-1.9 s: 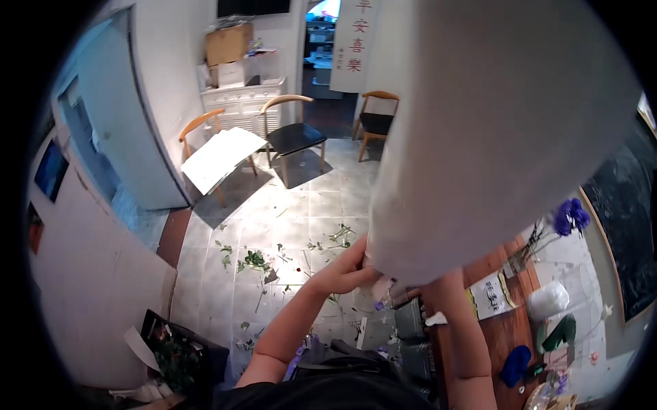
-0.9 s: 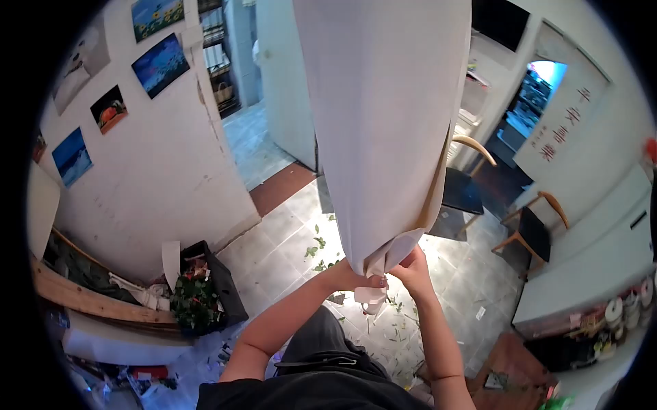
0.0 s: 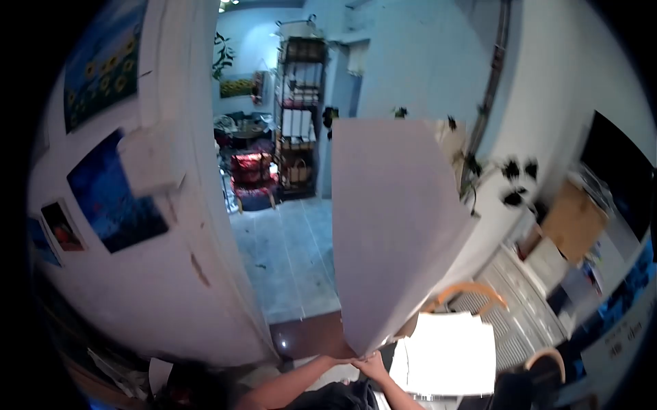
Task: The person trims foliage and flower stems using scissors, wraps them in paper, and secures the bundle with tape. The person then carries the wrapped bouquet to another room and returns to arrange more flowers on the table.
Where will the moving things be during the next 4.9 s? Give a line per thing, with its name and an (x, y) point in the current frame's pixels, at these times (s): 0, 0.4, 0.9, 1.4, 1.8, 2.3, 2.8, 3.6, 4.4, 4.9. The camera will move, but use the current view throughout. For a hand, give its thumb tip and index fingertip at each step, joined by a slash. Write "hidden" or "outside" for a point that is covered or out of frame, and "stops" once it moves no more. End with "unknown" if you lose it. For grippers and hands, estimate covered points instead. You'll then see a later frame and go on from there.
paper-wrapped bouquet of dark flowers: (395, 215) (340, 176) (288, 140) (242, 122) (213, 119) (200, 109) (187, 112) (159, 121) (145, 137) (146, 133)
left hand: (372, 356)/(371, 346) (343, 255)/(339, 247) (308, 177)/(305, 175) (276, 146)/(274, 147) (247, 136)/(245, 137) (228, 126)/(222, 127) (214, 124)/(210, 126) (186, 125)/(180, 128) (182, 140)/(176, 142) (177, 144)/(171, 147)
right hand: (353, 364)/(355, 359) (332, 272)/(335, 271) (300, 206)/(304, 197) (276, 167)/(277, 165) (256, 157)/(257, 156) (234, 138)/(232, 138) (219, 140)/(217, 139) (189, 143)/(189, 144) (186, 157)/(186, 159) (187, 144)/(182, 147)

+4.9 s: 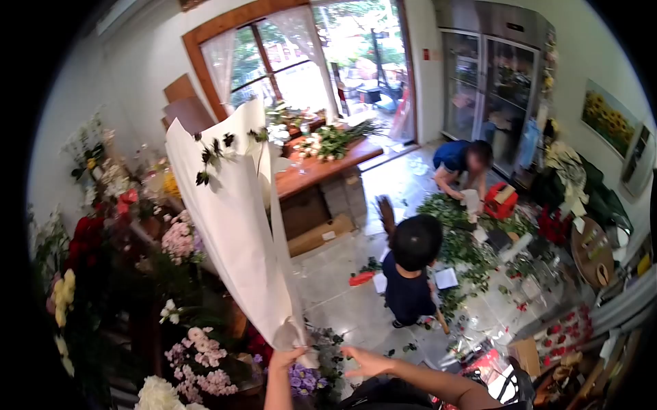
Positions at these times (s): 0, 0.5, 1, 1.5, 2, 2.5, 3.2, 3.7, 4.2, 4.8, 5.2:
paper-wrapped bouquet of dark flowers: (241, 225) (327, 279) (275, 230) (213, 172) (181, 173) (175, 176) (155, 196) (153, 216) (151, 239) (140, 244) (143, 233)
bunch of leafy stems with lilac gladiolus: hidden hidden (176, 276) (176, 276) (176, 276) (188, 297) (181, 309) (177, 320) (175, 323) stops
left hand: (306, 352)/(300, 331) (315, 378)/(315, 355) (303, 339)/(306, 323) (267, 249)/(263, 239) (232, 228)/(229, 221) (222, 275)/(221, 275) (189, 285)/(185, 285) (186, 294)/(179, 292) (182, 295)/(174, 296) (187, 302)/(179, 306) (185, 304)/(178, 307)
right hand: (345, 372)/(341, 349) (362, 272)/(366, 251) (341, 228)/(342, 219) (272, 248)/(265, 234) (225, 233)/(217, 225) (215, 202)/(215, 197) (182, 228)/(181, 227) (174, 268)/(173, 269) (187, 288)/(183, 287) (183, 292)/(178, 290) (171, 287)/(169, 289)

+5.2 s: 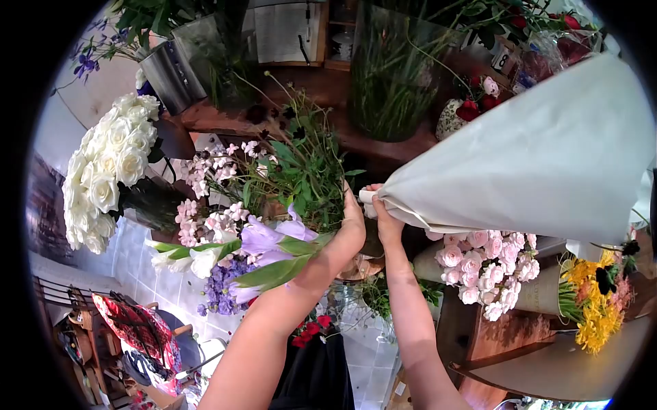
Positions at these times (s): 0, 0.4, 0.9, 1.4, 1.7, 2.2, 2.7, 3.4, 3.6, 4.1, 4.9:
paper-wrapped bouquet of dark flowers: (524, 164) (526, 169) (470, 119) (428, 149) (416, 154) (419, 157) (418, 186) hidden hidden hidden hidden
bunch of leafy stems with lilac gladiolus: (300, 172) (298, 176) (298, 174) (301, 173) (306, 181) (327, 208) (327, 208) hidden hidden hidden hidden
left hand: (338, 214)/(343, 192) (335, 213)/(342, 191) (328, 211)/(340, 188) (348, 221)/(354, 201) (354, 230)/(359, 210) (398, 342)/(397, 324) (210, 394)/(207, 373) (119, 370)/(118, 362) (105, 351)/(104, 346) (78, 291)/(78, 287) (67, 117)/(69, 115)
right hand: (375, 196)/(376, 189) (398, 204)/(397, 196) (371, 214)/(382, 200) (370, 229)/(391, 212) (377, 230)/(389, 216) (381, 229)/(396, 217) (346, 333)/(355, 329) (160, 330)/(162, 330) (129, 324)/(131, 324) (76, 273)/(77, 275) (70, 104)/(71, 105)

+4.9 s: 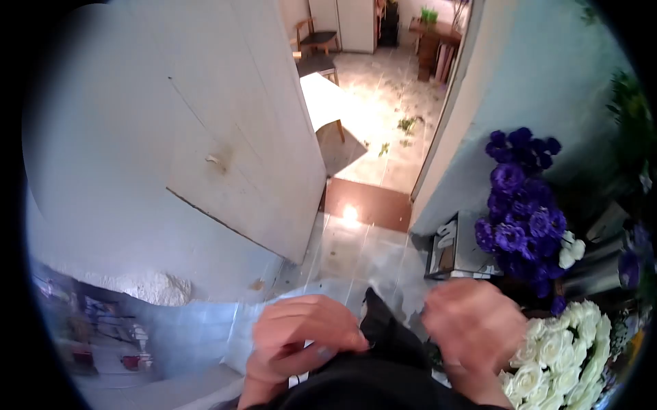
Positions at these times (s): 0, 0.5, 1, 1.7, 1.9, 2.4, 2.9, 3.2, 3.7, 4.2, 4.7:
printed plastic flower sleeve: hidden (469, 35) (469, 35) (469, 35) (469, 35) (469, 35) (476, 39) (502, 67) hidden hidden hidden
left hand: (334, 344)/(348, 334) (308, 0)/(319, 7) outside (411, 2)/(411, 3) (428, 19)/(428, 20) (440, 31)/(440, 32) (469, 34)/(467, 37) (491, 59)/(492, 63) (479, 47)/(479, 49) (431, 24)/(425, 25) (436, 25)/(434, 27)
right hand: (449, 329)/(432, 322) (363, 12)/(360, 14) outside (435, 18)/(436, 19) (452, 46)/(452, 47) (473, 42)/(479, 43) (481, 46)/(481, 47) (491, 70)/(493, 73) (500, 74)/(498, 77) (466, 36)/(466, 37) (434, 27)/(434, 27)

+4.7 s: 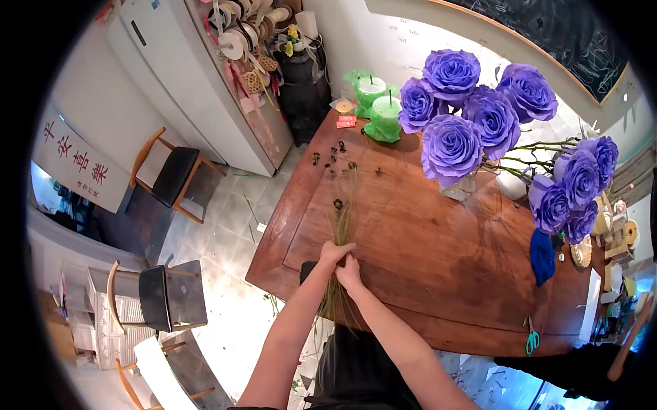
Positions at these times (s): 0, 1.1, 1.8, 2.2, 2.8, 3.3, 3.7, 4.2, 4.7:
bunch of thin-stemmed dark flowers: (340, 228) hidden hidden (569, 75) (550, 62) (520, 60) (535, 72) (473, 103) (483, 135)
bunch of purple roses: (503, 133) (503, 133) (426, 176) (425, 193) (494, 170) (521, 167) (528, 162) (538, 162) (543, 161)
left hand: (351, 245)/(345, 247) (499, 264)/(504, 257) (478, 190)/(458, 176) (474, 163)/(458, 156) (493, 160)/(478, 154) (493, 164)/(478, 150) (489, 167)/(474, 153) (487, 168)/(475, 153) (470, 208)/(456, 191)

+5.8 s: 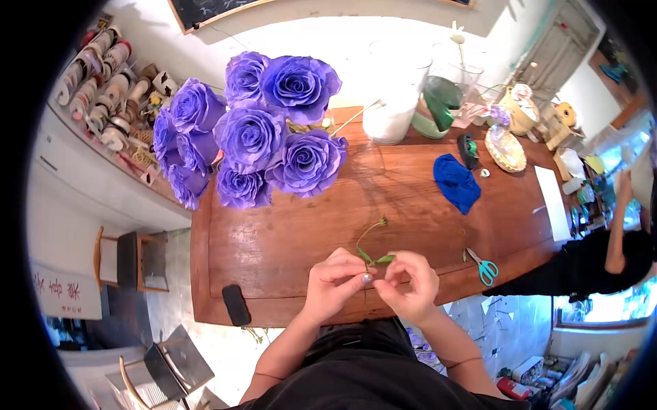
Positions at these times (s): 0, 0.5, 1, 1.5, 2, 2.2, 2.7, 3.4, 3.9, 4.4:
small green bud sprig: (364, 241) (381, 281) (392, 275) (437, 279) (530, 165) (523, 104) (492, 98) hidden hidden hidden
small clear plastic bag: (500, 141) (500, 141) (500, 141) (500, 141) (500, 141) (500, 141) (500, 141) (500, 141) (498, 138) (532, 141)
left hand: (370, 278)/(371, 271) (357, 315)/(357, 311) (363, 315)/(369, 312) (442, 257)/(448, 256) (522, 188)/(524, 178) (504, 187)/(505, 180) (493, 196)/(491, 191) (507, 242)/(505, 244) (478, 245)/(473, 247) (467, 246)/(465, 247)
right hand: (373, 282)/(386, 264) (371, 323)/(371, 322) (428, 358)/(435, 352) (437, 293)/(434, 292) (540, 163)/(541, 164) (534, 105)/(535, 105) (504, 101)/(505, 100) (512, 161)/(519, 156) (495, 154)/(499, 141) (527, 150)/(529, 146)

